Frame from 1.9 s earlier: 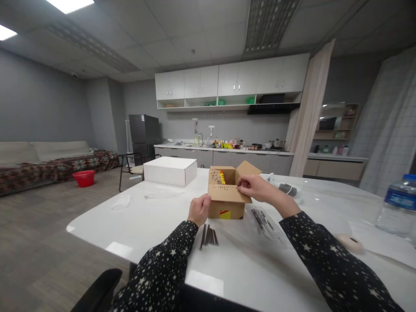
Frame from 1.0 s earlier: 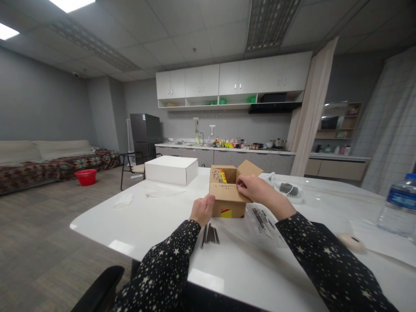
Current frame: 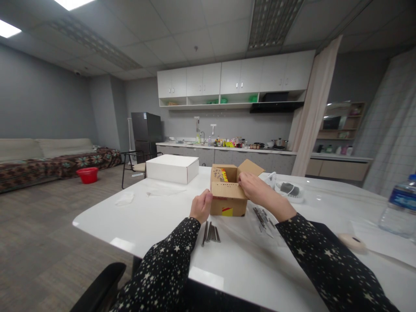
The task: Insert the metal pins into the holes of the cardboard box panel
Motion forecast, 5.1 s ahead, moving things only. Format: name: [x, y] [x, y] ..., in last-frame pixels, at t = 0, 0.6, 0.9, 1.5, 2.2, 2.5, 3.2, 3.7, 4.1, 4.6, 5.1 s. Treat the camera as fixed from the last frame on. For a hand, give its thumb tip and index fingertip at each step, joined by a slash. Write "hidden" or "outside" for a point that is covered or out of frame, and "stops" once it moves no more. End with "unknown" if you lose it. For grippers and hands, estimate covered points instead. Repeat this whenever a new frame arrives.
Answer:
thin metal pin: hidden hidden hidden hidden [240, 181] [240, 181] [235, 184] hidden hidden hidden [227, 232]
right hand: [243, 183]/[239, 184] [240, 183]/[238, 183] [239, 183]/[237, 185] [242, 180]/[241, 182] [244, 178]/[241, 177] [242, 175]/[239, 174] [239, 180]/[238, 178] [238, 178]/[239, 180] [236, 178]/[237, 180] [233, 183]/[234, 188] [228, 187]/[229, 190]

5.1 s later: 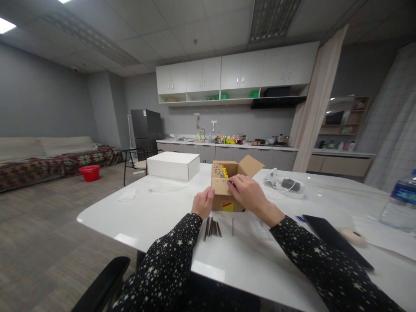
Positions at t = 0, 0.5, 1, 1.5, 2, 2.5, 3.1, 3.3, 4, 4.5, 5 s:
thin metal pin: [233, 226] [233, 226] [222, 225] [219, 228] stops
right hand: [230, 183]/[230, 186] [227, 211]/[232, 219] [227, 227]/[231, 233] [223, 233]/[229, 240] [238, 205]/[240, 209] [244, 180]/[242, 182] [243, 180]/[242, 183] [244, 180]/[242, 183] [242, 179]/[242, 182] stops

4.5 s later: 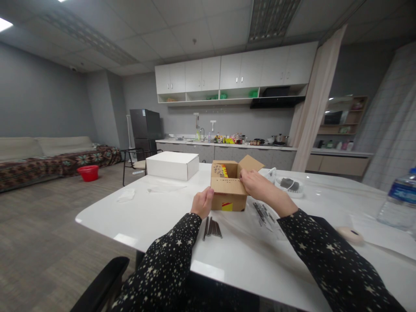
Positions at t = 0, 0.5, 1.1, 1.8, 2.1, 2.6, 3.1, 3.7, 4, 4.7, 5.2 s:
thin metal pin: hidden hidden hidden hidden hidden [243, 177] [242, 176] [243, 175] [245, 174] [234, 187] [226, 222]
right hand: [245, 180]/[243, 181] [244, 178]/[243, 178] [242, 179]/[242, 181] [241, 177]/[240, 178] [242, 176]/[240, 178] [243, 173]/[241, 174] [243, 171]/[242, 172] [244, 169]/[242, 171] [245, 165]/[244, 167] [234, 182]/[235, 186] [234, 220]/[232, 226]

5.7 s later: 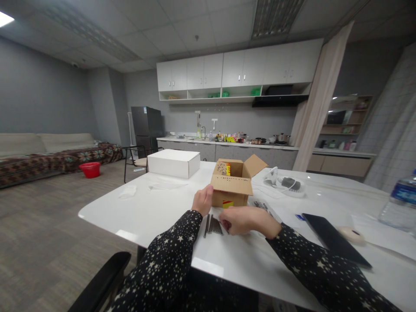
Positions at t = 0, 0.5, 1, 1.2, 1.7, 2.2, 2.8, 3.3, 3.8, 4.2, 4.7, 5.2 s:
right hand: [236, 233]/[232, 234] [233, 240]/[231, 238] [229, 238]/[229, 237] [228, 235]/[228, 236] [227, 232]/[229, 230] [244, 187]/[244, 187] [248, 180]/[246, 183] [247, 179]/[246, 182] [246, 178]/[246, 181] [247, 179]/[245, 181] [249, 179]/[245, 180] [245, 178]/[245, 181]

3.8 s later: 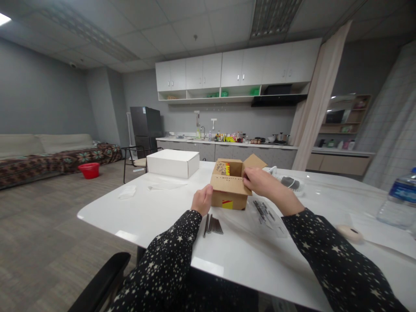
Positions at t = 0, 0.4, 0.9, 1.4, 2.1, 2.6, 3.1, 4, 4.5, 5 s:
thin metal pin: hidden hidden hidden hidden [246, 174] [244, 173] [246, 172] [226, 204] [224, 216] [220, 224]
right hand: [245, 178]/[245, 180] [245, 178]/[244, 180] [247, 179]/[244, 180] [244, 178]/[244, 181] [246, 172]/[245, 172] [245, 172]/[244, 175] [246, 168]/[246, 171] [232, 202]/[229, 207] [230, 217]/[227, 220] [233, 235]/[228, 234]

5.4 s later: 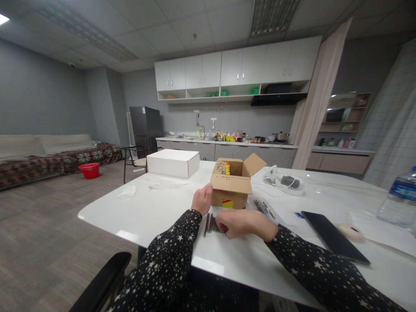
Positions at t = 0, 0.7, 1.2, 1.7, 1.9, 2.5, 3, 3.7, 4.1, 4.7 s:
right hand: [232, 236]/[227, 235] [230, 233]/[225, 233] [242, 203]/[242, 202] [250, 180]/[248, 181] stops

